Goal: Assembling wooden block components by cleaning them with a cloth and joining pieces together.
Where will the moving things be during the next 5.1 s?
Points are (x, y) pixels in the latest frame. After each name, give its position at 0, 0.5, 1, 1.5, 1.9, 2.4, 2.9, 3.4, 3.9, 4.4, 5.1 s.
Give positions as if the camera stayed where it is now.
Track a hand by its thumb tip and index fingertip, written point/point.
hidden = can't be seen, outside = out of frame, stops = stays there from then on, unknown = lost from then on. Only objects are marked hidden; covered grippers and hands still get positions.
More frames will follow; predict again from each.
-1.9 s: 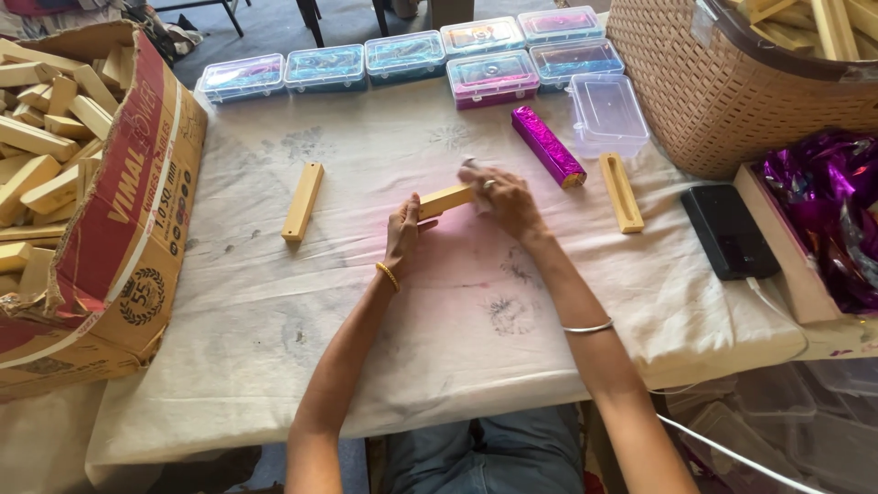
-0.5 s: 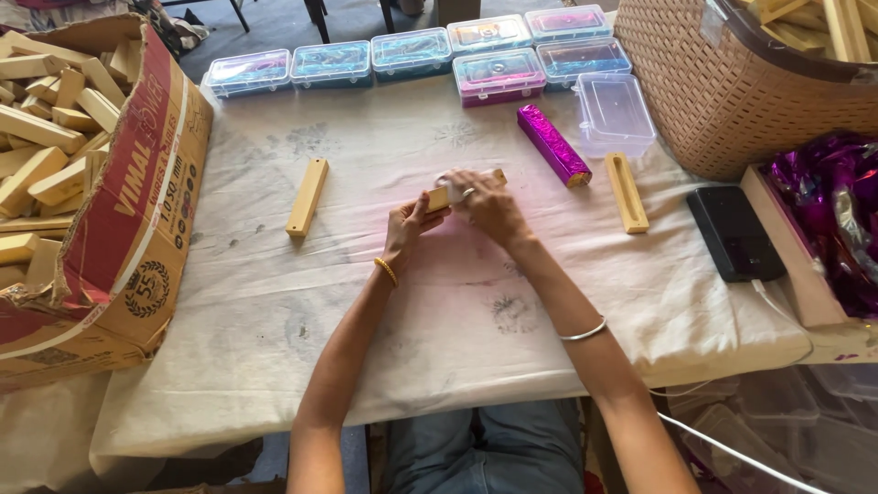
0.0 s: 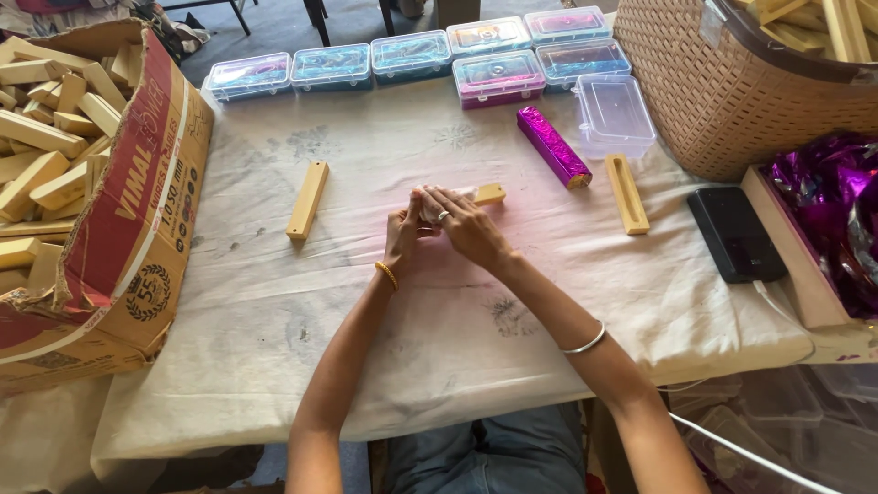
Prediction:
grooved wooden block: (466, 200) (454, 197) (450, 199) (447, 198) (459, 198) (461, 198) (411, 193) (451, 189) (467, 212) (474, 218) (434, 214)
pale pink cloth: (436, 206) (469, 187) (463, 198) (482, 197) (499, 192) (490, 177) (459, 220) (428, 175) (485, 183) (506, 207) (553, 172)
left hand: (415, 193)/(432, 216) (414, 190)/(429, 213) (417, 191)/(434, 209) (403, 190)/(420, 205) (420, 194)/(440, 203) (444, 209)/(448, 198) (427, 196)/(412, 181) (418, 200)/(444, 199) (472, 225)/(468, 195) (454, 225)/(476, 199) (441, 219)/(411, 185)
right hand: (447, 205)/(423, 188) (478, 195)/(471, 171) (455, 201)/(442, 182) (472, 191)/(483, 184) (508, 158)/(500, 181) (498, 165)/(497, 157) (465, 181)/(461, 200) (432, 220)/(420, 185) (483, 181)/(487, 161) (507, 168)/(506, 195) (446, 220)/(450, 178)

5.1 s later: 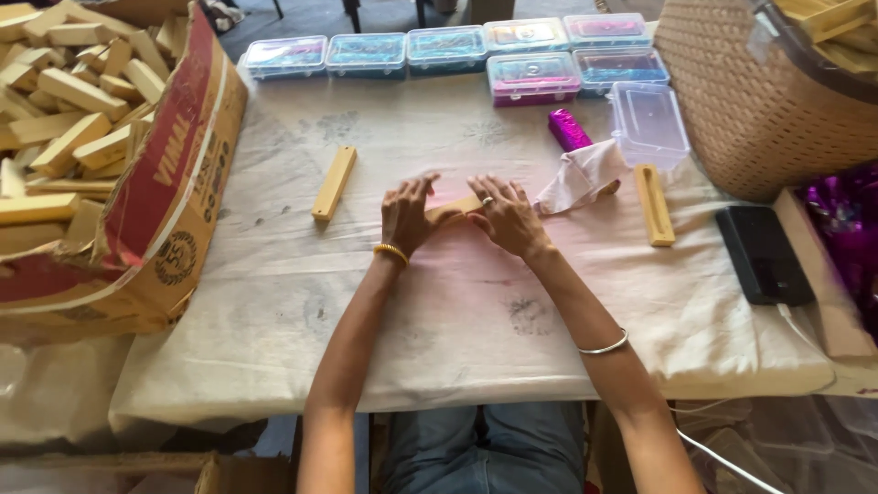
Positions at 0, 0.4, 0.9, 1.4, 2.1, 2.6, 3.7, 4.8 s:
grooved wooden block: (456, 209) (467, 198) (529, 147) (481, 172) (458, 178) (460, 168) (450, 179) (470, 193)
grooved wooden block: (333, 182) (324, 182) (438, 176) (452, 183) (446, 186) (446, 187) (439, 185) (465, 209)
left hand: (462, 215)/(435, 178) (338, 190)/(317, 179) (439, 186)/(450, 181) (458, 197)/(458, 182) (461, 196)/(460, 185) (459, 194)/(459, 181) (454, 191)/(456, 186) (438, 208)/(418, 163)
right hand: (467, 216)/(475, 175) (481, 211)/(487, 190) (524, 160)/(525, 169) (490, 183)/(492, 166) (474, 195)/(476, 180) (471, 191)/(476, 178) (462, 211)/(465, 182) (494, 213)/(491, 177)

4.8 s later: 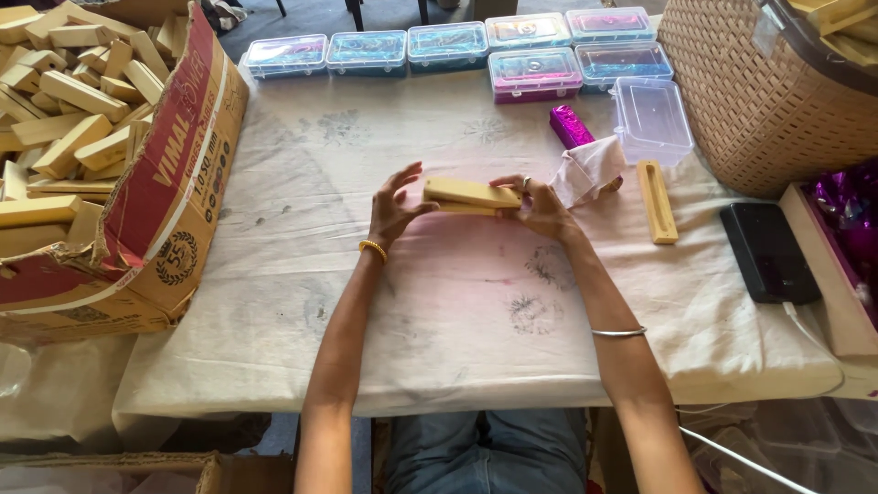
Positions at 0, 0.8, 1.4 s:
grooved wooden block: (466, 209) (470, 212) (486, 208)
left hand: (440, 207)/(420, 162) (428, 210)/(430, 187) (441, 210)/(441, 189)
right hand: (496, 213)/(493, 176) (503, 216)/(502, 188) (563, 163)/(568, 161)

